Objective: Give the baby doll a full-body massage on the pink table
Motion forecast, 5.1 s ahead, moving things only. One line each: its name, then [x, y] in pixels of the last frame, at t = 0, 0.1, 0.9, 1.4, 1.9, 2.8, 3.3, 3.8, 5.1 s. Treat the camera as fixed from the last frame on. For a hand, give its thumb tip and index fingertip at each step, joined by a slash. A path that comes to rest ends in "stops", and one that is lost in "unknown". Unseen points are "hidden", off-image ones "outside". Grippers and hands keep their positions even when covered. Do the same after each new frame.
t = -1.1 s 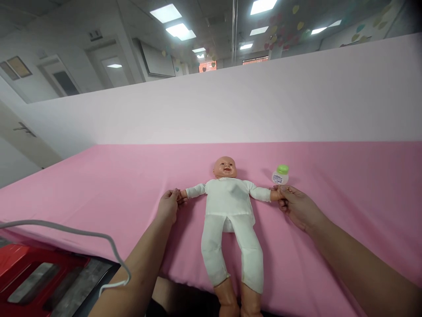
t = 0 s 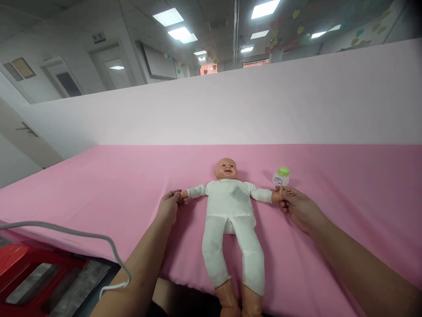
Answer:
left hand: [181, 194]/[181, 191] [184, 195]/[182, 191] [182, 192]/[181, 191] [186, 192]/[183, 193] [184, 193]/[183, 191] [182, 193]/[182, 191] [186, 194]/[183, 193] [200, 186]/[197, 180] [182, 184]/[183, 183]
right hand: [279, 189]/[277, 190] [280, 191]/[278, 189] [279, 190]/[280, 190] [278, 191]/[278, 194] [280, 191]/[279, 188] [279, 191]/[279, 190] [280, 190]/[280, 190] [265, 183]/[265, 177] [274, 178]/[274, 179]

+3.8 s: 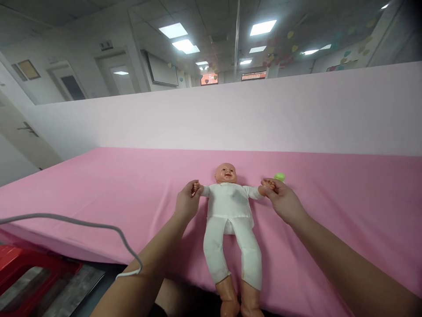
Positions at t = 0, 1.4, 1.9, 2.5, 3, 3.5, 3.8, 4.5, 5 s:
left hand: [202, 188]/[200, 182] [185, 186]/[185, 185] [223, 205]/[228, 193] [182, 188]/[184, 190] [197, 187]/[194, 181] [223, 205]/[227, 195] [188, 186]/[189, 185] [205, 189]/[202, 181] [215, 196]/[216, 188]
right hand: [263, 186]/[263, 181] [271, 182]/[271, 183] [235, 205]/[227, 197] [274, 186]/[275, 187] [261, 184]/[262, 182] [239, 208]/[228, 200] [265, 185]/[265, 183] [252, 190]/[253, 183] [243, 200]/[237, 192]

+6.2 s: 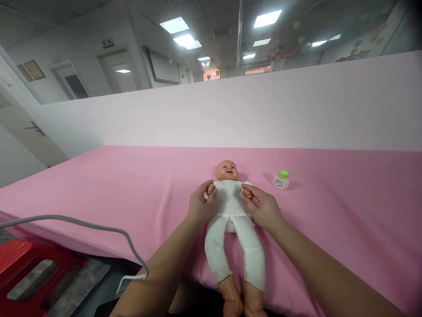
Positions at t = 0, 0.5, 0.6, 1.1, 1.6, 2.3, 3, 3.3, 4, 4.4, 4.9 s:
left hand: [215, 191]/[213, 182] [224, 201]/[227, 189] [215, 191]/[215, 183] [182, 188]/[183, 189] [189, 181]/[190, 179] [223, 202]/[228, 192] [183, 188]/[183, 188] [182, 183]/[184, 184] [225, 202]/[230, 191] [198, 183]/[197, 178] [183, 187]/[178, 186]
right hand: [244, 196]/[241, 186] [240, 202]/[232, 193] [248, 193]/[245, 184] [277, 184]/[280, 186] [269, 179]/[269, 177] [240, 204]/[229, 197] [279, 186]/[279, 184] [280, 180]/[281, 181] [239, 206]/[227, 198] [260, 185]/[261, 180] [277, 188]/[279, 187]

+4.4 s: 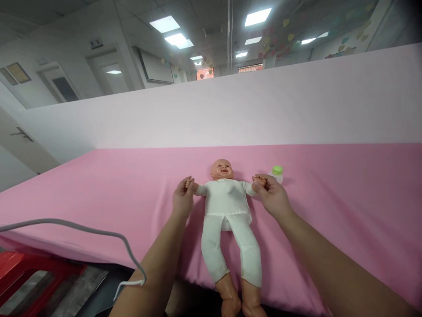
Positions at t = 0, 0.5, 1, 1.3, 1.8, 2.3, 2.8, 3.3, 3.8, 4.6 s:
left hand: [193, 184]/[192, 178] [179, 188]/[174, 187] [183, 196]/[177, 190] [199, 248]/[207, 232] [234, 304]/[229, 259] [189, 286]/[178, 258] [200, 294]/[190, 265] [207, 300]/[193, 268] [209, 305]/[195, 269] [198, 259]/[187, 238]
right hand: [254, 183]/[255, 177] [272, 185]/[274, 184] [271, 184]/[274, 184] [270, 185]/[273, 184] [270, 185]/[274, 183] [270, 184]/[274, 183] [271, 184]/[274, 183] [271, 184]/[275, 183] [271, 184]/[275, 183] [250, 187]/[251, 176]

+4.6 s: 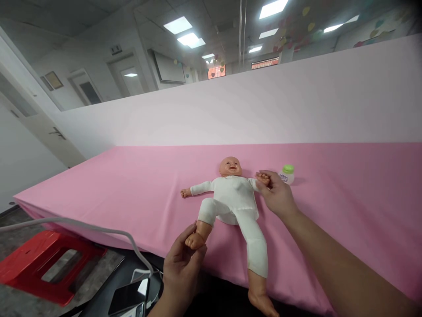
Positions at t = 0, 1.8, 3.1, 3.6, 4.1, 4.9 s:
left hand: [204, 246]/[195, 227] [198, 268]/[197, 250] [200, 263]/[199, 247] [203, 280]/[203, 264] [205, 264]/[204, 247] [215, 249]/[214, 232]
right hand: [257, 183]/[260, 173] [274, 176]/[274, 174] [278, 176]/[279, 176] unknown

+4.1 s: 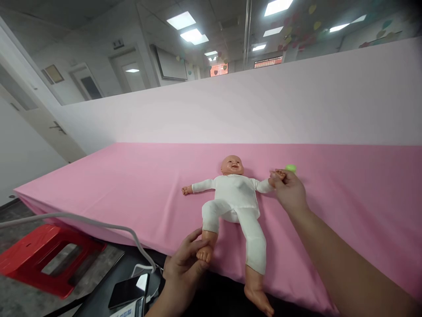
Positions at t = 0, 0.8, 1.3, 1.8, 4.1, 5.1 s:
left hand: [206, 260]/[205, 244] [217, 246]/[215, 229] [208, 271]/[208, 256] [211, 273]/[209, 256] [204, 263]/[205, 246] [209, 248]/[209, 231]
right hand: [274, 176]/[274, 173] [255, 185]/[253, 178] unknown

